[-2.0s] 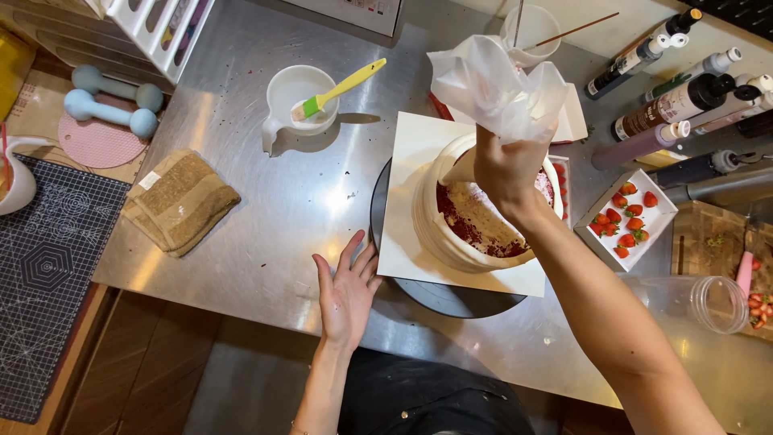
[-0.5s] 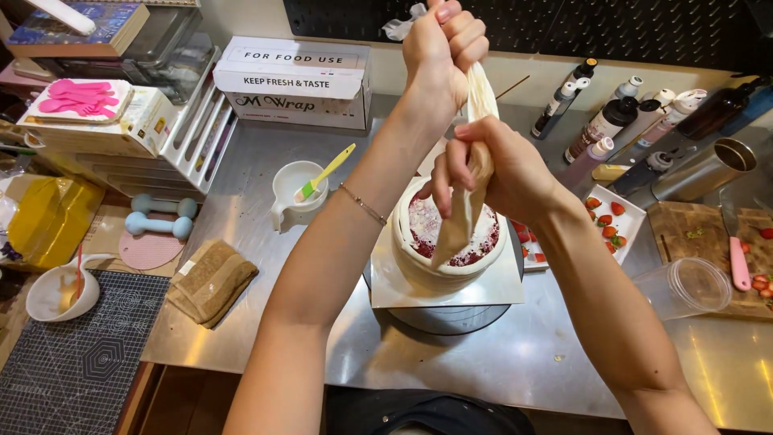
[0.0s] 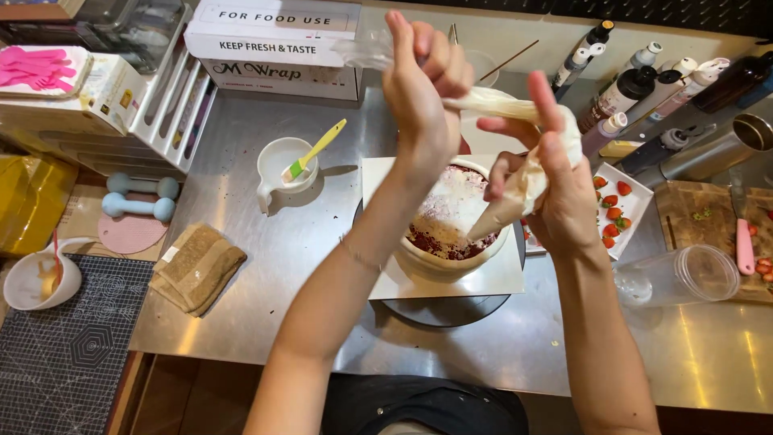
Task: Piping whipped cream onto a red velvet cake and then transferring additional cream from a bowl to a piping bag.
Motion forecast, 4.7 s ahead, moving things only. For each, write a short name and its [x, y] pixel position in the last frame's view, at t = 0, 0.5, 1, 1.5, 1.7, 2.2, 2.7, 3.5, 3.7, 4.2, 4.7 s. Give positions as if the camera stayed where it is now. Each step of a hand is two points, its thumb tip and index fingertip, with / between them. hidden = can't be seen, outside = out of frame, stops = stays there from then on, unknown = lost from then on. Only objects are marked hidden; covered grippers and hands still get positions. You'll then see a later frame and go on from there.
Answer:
clear plastic piping bag: [531, 139] [549, 181] [532, 185] [532, 181] [534, 188] [528, 169] [551, 190] [521, 223] [543, 210] [471, 162] [436, 244]
left hand: [383, 14]/[420, 51] [428, 295]/[417, 267] [333, 275]/[325, 260] [342, 268]/[332, 253] [350, 267]/[340, 253] [353, 267]/[342, 252] [350, 267]/[341, 252] [348, 271]/[339, 256] [347, 271]/[338, 257] [339, 272]/[328, 258] [334, 276]/[324, 260]
right hand: [551, 127]/[533, 79] [511, 139]/[509, 177] [483, 149]/[478, 190] [482, 146]/[476, 189] [479, 158]/[475, 204] [474, 140]/[468, 184] [497, 160]/[494, 207] [449, 186]/[459, 224] [485, 173]/[490, 214] [446, 144]/[446, 162] [448, 181]/[451, 192]

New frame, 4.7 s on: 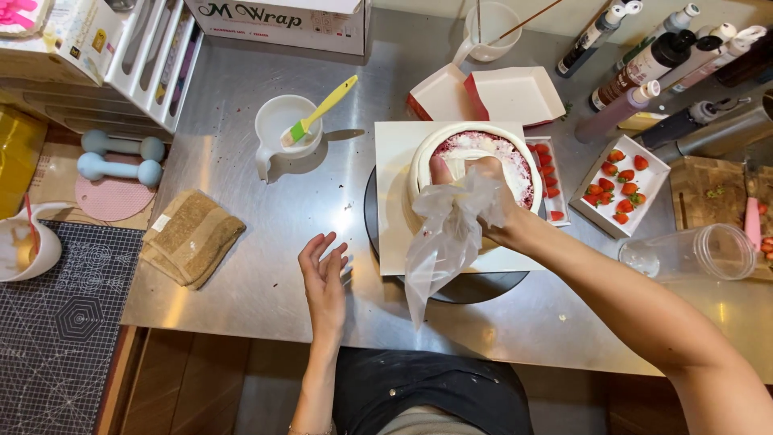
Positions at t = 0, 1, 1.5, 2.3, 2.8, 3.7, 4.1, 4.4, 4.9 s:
clear plastic piping bag: [449, 224] outside outside hidden outside outside outside [625, 271] [619, 277]
tall clear plastic cup: [692, 254] [692, 254] [685, 241] outside outside [651, 285] stops
left hand: [334, 254]/[322, 236] outside outside unknown
right hand: [467, 153]/[467, 165] [676, 276]/[674, 264] [697, 253]/[752, 204] unknown

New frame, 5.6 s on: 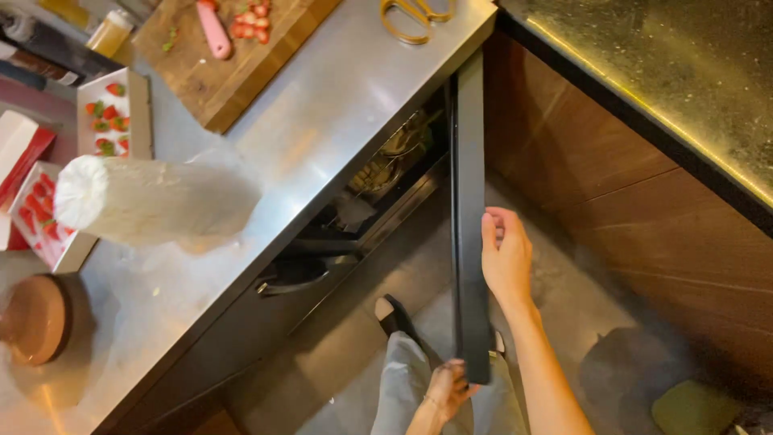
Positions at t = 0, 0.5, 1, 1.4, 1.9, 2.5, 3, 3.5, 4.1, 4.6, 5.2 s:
steel fridge door: [471, 230] [626, 171] [599, 144] [432, 207] [327, 227] hidden hidden hidden hidden hidden hidden
steel fridge door: [211, 350] [211, 350] [211, 350] [206, 346] [254, 424] outside outside outside [72, 392] hidden hidden
steel mixing bowl: hidden hidden hidden hidden hidden [247, 221] [253, 332] [235, 197] [247, 119] [278, 75] [124, 47]
green silicone spatula: hidden hidden hidden hidden hidden hidden [282, 318] [278, 193] [250, 102] [303, 75] [213, 11]
left hand: [456, 366]/[463, 362] [421, 194]/[426, 195] [349, 280]/[353, 272] [287, 287]/[279, 279] outside outside outside [207, 397]/outside [215, 211]/[234, 200] [229, 118]/[270, 118] [92, 114]/[143, 109]
right hand: [491, 220]/[490, 214] [679, 164]/[685, 163] [629, 169]/[662, 148] [410, 267]/[443, 242] [333, 232]/[348, 223] [245, 220]/[245, 223] [289, 334]/[287, 332] [297, 224]/[300, 232] [293, 102]/[287, 73] [340, 68]/[344, 49] outside

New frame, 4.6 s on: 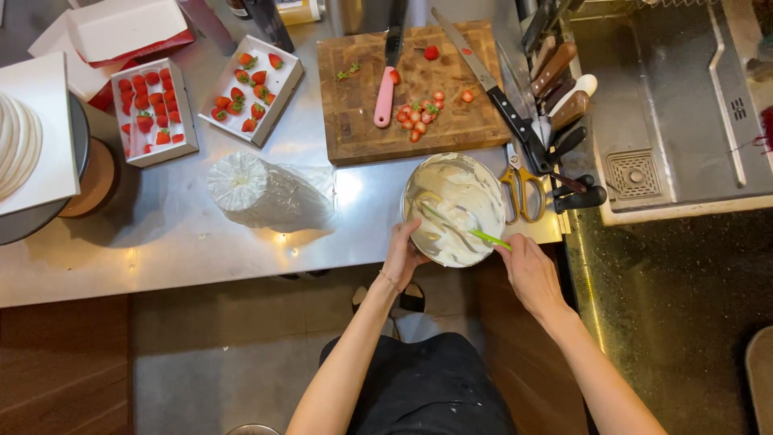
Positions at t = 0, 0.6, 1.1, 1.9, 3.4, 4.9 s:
steel mixing bowl: [453, 210] [396, 154] [388, 154] [433, 194] [454, 122] [396, 28]
green silicone spatula: [473, 232] [486, 223] [424, 202] [426, 180] [586, 34] [545, 34]
left hand: [412, 219]/[421, 218] [354, 182]/[365, 175] [350, 180]/[359, 175] [349, 175]/[391, 175] [373, 175]/[350, 62] [287, 84]/outside
right hand: [499, 249]/[509, 243] [558, 238]/[521, 219] [446, 245]/[456, 213] [503, 175]/[471, 154] [623, 100]/[675, 36] [688, 34]/outside

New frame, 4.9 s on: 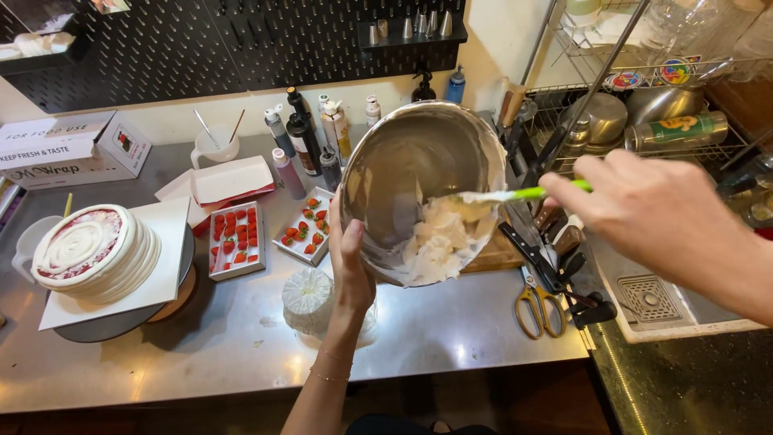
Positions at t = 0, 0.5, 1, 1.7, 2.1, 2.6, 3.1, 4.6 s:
steel mixing bowl: [420, 193] [454, 209] [420, 201] [263, 236] [126, 261] [133, 292] [220, 262] [186, 260]
green silicone spatula: [507, 196] [480, 200] [503, 177] [350, 321] [334, 280] [345, 290] [289, 282] [245, 276]
left hand: [359, 223]/[350, 178] [400, 228]/[387, 170] [377, 249]/[341, 175] [206, 292]/[204, 257] [66, 333]/[98, 297] [64, 360]/[99, 324] [169, 317]/[169, 289] [118, 330]/[154, 296]
right hand: [587, 198]/[560, 176] [534, 195]/[520, 176] [546, 200]/[537, 179] [384, 321]/[376, 325] [352, 290]/[350, 287] [372, 317]/[358, 296] [332, 315]/[326, 292] [269, 305]/[274, 302]

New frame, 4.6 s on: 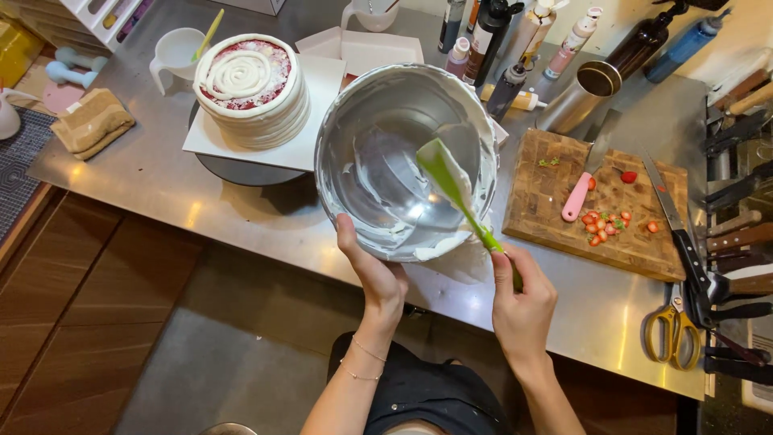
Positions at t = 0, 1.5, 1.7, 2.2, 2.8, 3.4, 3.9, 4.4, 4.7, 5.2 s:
steel mixing bowl: [406, 163] [335, 149] [306, 134] [372, 170] [334, 131] [296, 155] [350, 196] [351, 191] [353, 186] [364, 185]
green silicone spatula: [467, 208] [417, 227] [479, 259] [466, 207] [453, 279] [459, 263] [424, 261] [329, 270] [331, 278] [464, 173]
left hand: [333, 221]/[348, 187] [255, 209]/[291, 173] [238, 191]/[246, 149] [308, 212]/[301, 128] [268, 184]/[267, 146] [223, 208]/[254, 172] [260, 242]/[298, 208] [336, 271]/[341, 254] [351, 282]/[348, 277] [276, 191]/[317, 174]
right hand: [497, 256]/[491, 250] [451, 286]/[463, 260] [503, 307]/[513, 283] [523, 260]/[532, 233] [506, 313]/[482, 310] [476, 299]/[478, 282] [474, 310]/[477, 293] [374, 300]/[371, 305] [365, 297]/[352, 312] [530, 238]/[506, 227]

